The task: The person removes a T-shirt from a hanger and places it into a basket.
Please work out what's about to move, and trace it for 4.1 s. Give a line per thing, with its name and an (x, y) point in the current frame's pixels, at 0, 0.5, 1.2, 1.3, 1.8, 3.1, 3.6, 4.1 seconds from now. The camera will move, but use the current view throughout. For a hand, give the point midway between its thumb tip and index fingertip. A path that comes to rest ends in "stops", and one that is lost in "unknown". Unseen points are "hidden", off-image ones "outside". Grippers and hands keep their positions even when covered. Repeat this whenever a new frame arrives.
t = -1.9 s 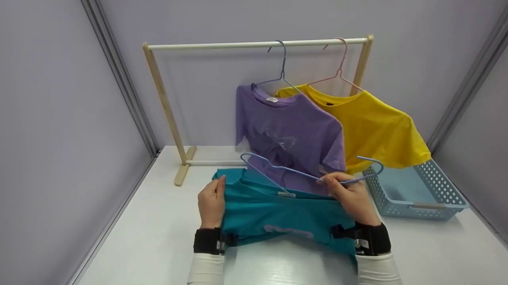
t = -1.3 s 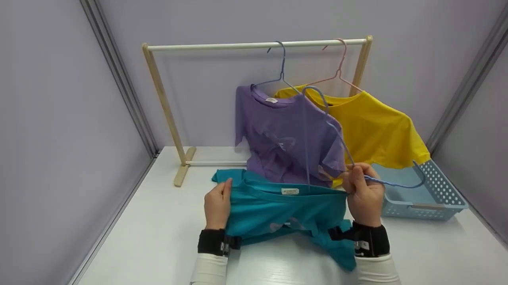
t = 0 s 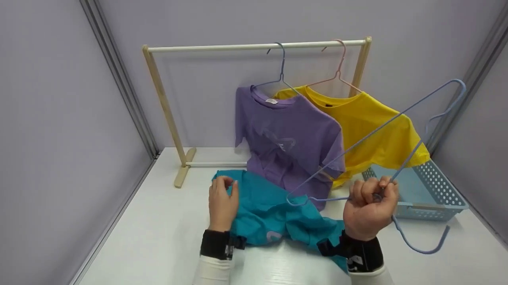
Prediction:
teal T-shirt: (272, 215) (272, 215) (272, 215) (272, 215) (272, 215) (258, 210) (257, 208) (270, 212)
blue wire hanger: (379, 164) (355, 167) (337, 170) (336, 170) (300, 149) (206, 136) (201, 137) (197, 134)
left hand: (237, 181) (307, 204) (300, 213) (300, 212) (279, 198) (218, 175) (213, 175) (208, 169)
right hand: (384, 184) (359, 184) (347, 182) (344, 180) (323, 170) (274, 205) (278, 191) (288, 172)

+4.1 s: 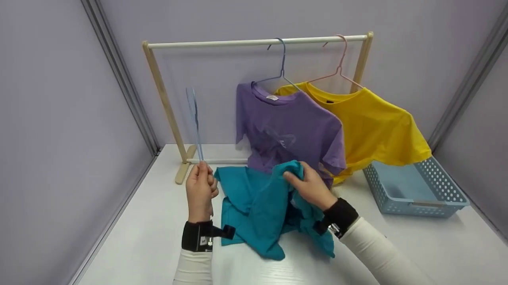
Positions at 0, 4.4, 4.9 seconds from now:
teal T-shirt: (270, 207) hidden (403, 170)
blue wire hanger: (197, 131) (174, 95) (174, 95)
left hand: (208, 166) (200, 111) (199, 111)

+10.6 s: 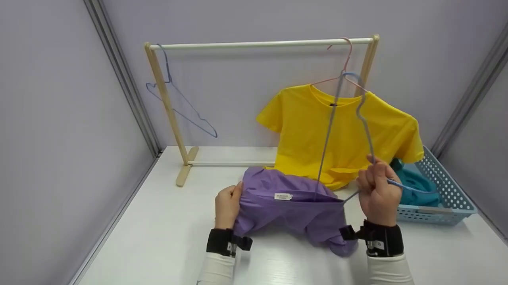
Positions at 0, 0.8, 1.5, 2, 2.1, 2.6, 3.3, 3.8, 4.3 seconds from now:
purple T-shirt: (290, 211) (282, 207) (282, 207) (282, 207) (282, 207) (282, 207) (274, 206) (272, 198) hidden
blue wire hanger: (357, 162) (372, 162) (343, 170) (322, 158) (314, 148) (253, 129) (246, 130) (243, 131) hidden
left hand: (238, 189) (236, 175) (305, 210) (287, 202) (280, 198) (251, 183) (246, 181) (244, 180) unknown
right hand: (374, 161) (388, 170) (355, 174) (331, 167) (328, 166) (300, 183) (298, 204) (296, 178) unknown

